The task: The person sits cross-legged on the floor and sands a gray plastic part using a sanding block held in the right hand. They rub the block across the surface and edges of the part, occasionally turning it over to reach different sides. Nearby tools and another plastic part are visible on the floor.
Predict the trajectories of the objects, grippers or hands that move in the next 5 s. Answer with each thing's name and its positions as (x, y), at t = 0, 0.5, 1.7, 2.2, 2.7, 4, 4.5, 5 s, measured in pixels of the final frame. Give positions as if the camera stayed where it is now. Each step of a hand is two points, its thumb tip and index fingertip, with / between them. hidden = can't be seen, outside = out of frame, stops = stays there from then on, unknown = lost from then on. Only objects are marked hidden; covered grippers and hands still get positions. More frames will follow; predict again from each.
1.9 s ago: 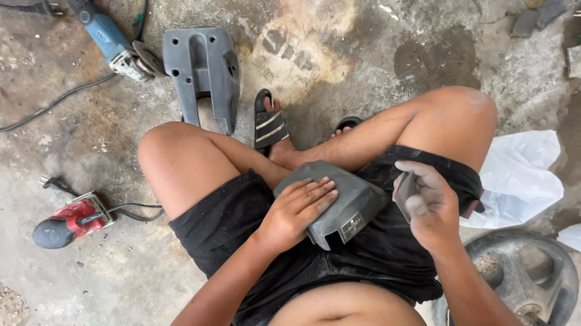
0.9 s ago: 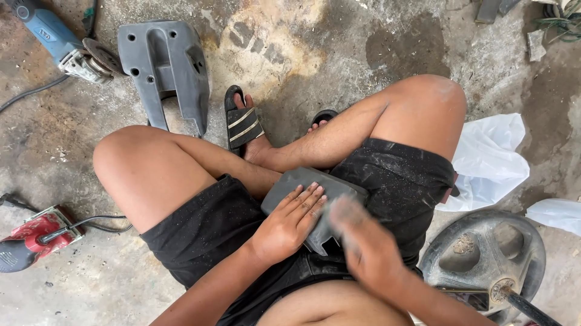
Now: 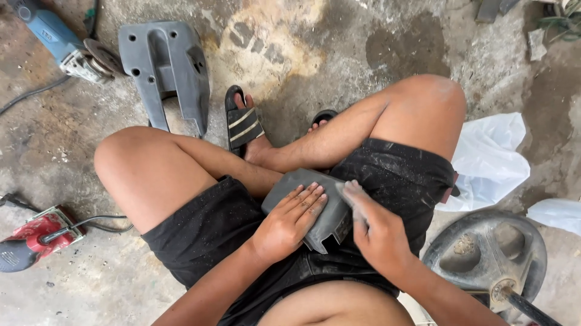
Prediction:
gray plastic cover with label: (314, 206) (313, 205) (316, 203) (327, 208) (315, 233) (326, 230) (325, 228) (329, 231)
gray sanding pad: (350, 197) (348, 196) (369, 208) (406, 189) (367, 184) (371, 215) (369, 211) (380, 204)
left hand: (308, 212)/(325, 198) (310, 212)/(324, 196) (312, 210)/(324, 192) (304, 226)/(312, 198) (282, 281)/(315, 190) (364, 183)/(358, 204) (362, 183)/(353, 203) (364, 189)/(359, 207)
right hand: (358, 211)/(346, 188) (356, 206)/(344, 185) (382, 211)/(361, 209) (418, 188)/(401, 189) (372, 175)/(365, 186) (350, 209)/(372, 216) (347, 209)/(370, 211) (365, 195)/(388, 212)

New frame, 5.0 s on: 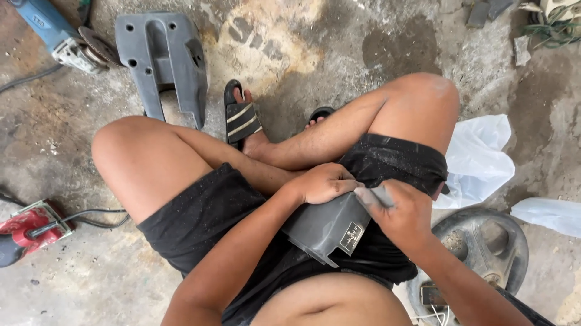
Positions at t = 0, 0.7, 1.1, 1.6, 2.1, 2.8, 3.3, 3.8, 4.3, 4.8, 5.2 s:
gray plastic cover with label: (327, 225) (327, 223) (324, 224) (325, 221) (325, 221) (326, 230) (317, 231) (323, 230) (321, 235) (315, 227) (320, 226)
gray sanding pad: (377, 197) (376, 192) (363, 208) (378, 195) (384, 189) (397, 189) (385, 207) (399, 181) (372, 215) (364, 214) (376, 198)
left hand: (362, 183)/(356, 201) (359, 179)/(353, 195) (356, 180)/(352, 195) (359, 175)/(357, 191) (356, 177)/(339, 197) (357, 187)/(348, 205) (354, 182)/(324, 200) (349, 178)/(344, 202) (352, 186)/(335, 207) (343, 171)/(327, 199) (345, 174)/(334, 199)
right hand: (362, 189)/(384, 206) (366, 185)/(378, 197) (347, 206)/(364, 213) (365, 193)/(377, 195) (366, 181)/(398, 204) (377, 182)/(391, 204) (366, 195)/(394, 220) (383, 172)/(399, 189) (360, 205)/(372, 217) (344, 206)/(368, 218) (358, 191)/(379, 207)

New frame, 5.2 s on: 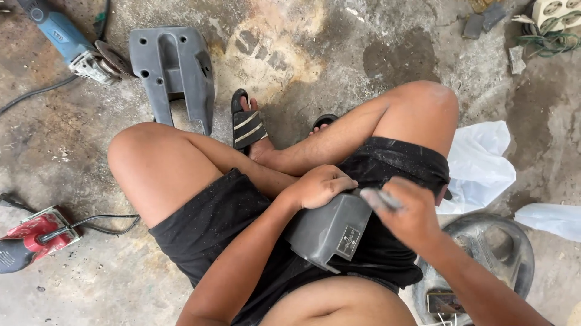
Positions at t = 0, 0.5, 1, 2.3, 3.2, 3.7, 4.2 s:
gray sanding pad: (384, 199) (393, 211) (384, 213) (380, 218) (377, 215) (377, 215) (377, 208)
left hand: (353, 177)/(343, 202) (370, 175)/(357, 199) (371, 181)/(343, 194) (369, 182)/(344, 193) (372, 186)/(353, 204) (372, 184)/(360, 203) (369, 184)/(358, 205)
right hand: (366, 193)/(387, 208) (377, 208)/(381, 213) (368, 215)/(374, 214) (368, 224)/(375, 220) (363, 222)/(364, 198) (368, 219)/(375, 186) (365, 212)/(365, 199)

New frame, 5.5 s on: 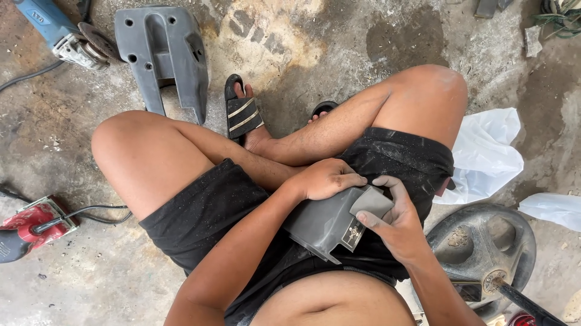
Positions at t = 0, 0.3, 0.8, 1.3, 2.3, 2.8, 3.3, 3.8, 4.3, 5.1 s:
gray sanding pad: (371, 205) (371, 205) (376, 198) (372, 206) (390, 199) (386, 204) (373, 216) (373, 223) (379, 215) (388, 201)
left hand: (366, 178)/(358, 196) (368, 178)/(358, 196) (365, 176)/(356, 194) (366, 177)/(359, 194) (368, 185)/(361, 199) (367, 185)/(344, 199) (366, 186)/(346, 199) (366, 188)/(341, 200) (366, 184)/(341, 196) (369, 186)/(337, 194)
right hand: (363, 214)/(376, 188) (359, 214)/(375, 180) (369, 202)/(380, 180) (362, 213)/(375, 195) (376, 201)/(380, 198) (372, 208)/(373, 204) (361, 219)/(366, 215) (360, 227)/(364, 224) (366, 219)/(366, 215) (371, 205)/(372, 202)

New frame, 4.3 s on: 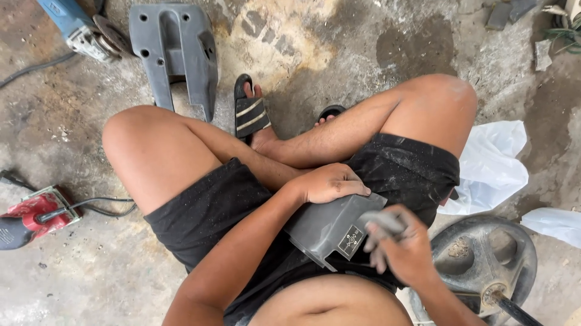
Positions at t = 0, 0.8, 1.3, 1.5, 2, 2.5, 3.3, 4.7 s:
gray plastic cover with label: (331, 227) (332, 231) (332, 231) (330, 230) (333, 224) (335, 229) (332, 231) (319, 239)
gray sanding pad: (382, 222) (392, 208) (375, 227) (377, 223) (376, 220) (393, 203) (395, 205) (369, 244)
left hand: (371, 190)/(346, 201) (374, 193)/(342, 199) (374, 193)/(356, 210) (373, 192)/(358, 209) (373, 186)/(352, 201) (373, 190)/(370, 202) (371, 192)/(363, 205) (353, 196)/(325, 201)
right hand: (369, 225)/(370, 221) (375, 212)/(376, 208) (360, 231)/(365, 229) (362, 226)/(367, 225) (362, 224)/(367, 222) (382, 202)/(383, 201) (383, 201)/(388, 207) (381, 265)/(363, 232)

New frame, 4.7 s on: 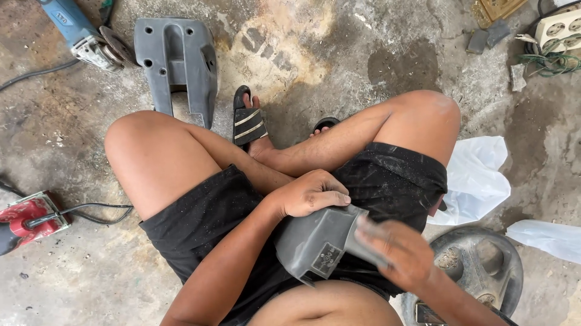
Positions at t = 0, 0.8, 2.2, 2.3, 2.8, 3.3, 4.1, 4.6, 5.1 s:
gray plastic cover with label: (318, 241) (331, 227) (333, 233) (331, 234) (331, 231) (329, 234) (327, 236) (330, 238) (336, 215)
gray sanding pad: (366, 245) (376, 228) (375, 245) (386, 229) (456, 201) (405, 224) (396, 249) (395, 228) (394, 209)
left hand: (350, 199)/(323, 204) (370, 190)/(344, 202) (371, 200)/(343, 207) (372, 201)/(345, 210) (366, 195)/(363, 206) (360, 197)/(334, 202) (359, 200)/(332, 202) (361, 201)/(338, 208) (318, 160)/(323, 150)
right hand: (378, 266)/(360, 234) (395, 242)/(368, 215) (385, 254)/(371, 234) (387, 234)/(384, 218) (454, 207)/(450, 194) (404, 223)/(404, 196) (390, 243)/(374, 216) (392, 232)/(381, 210) (390, 230)/(392, 236)

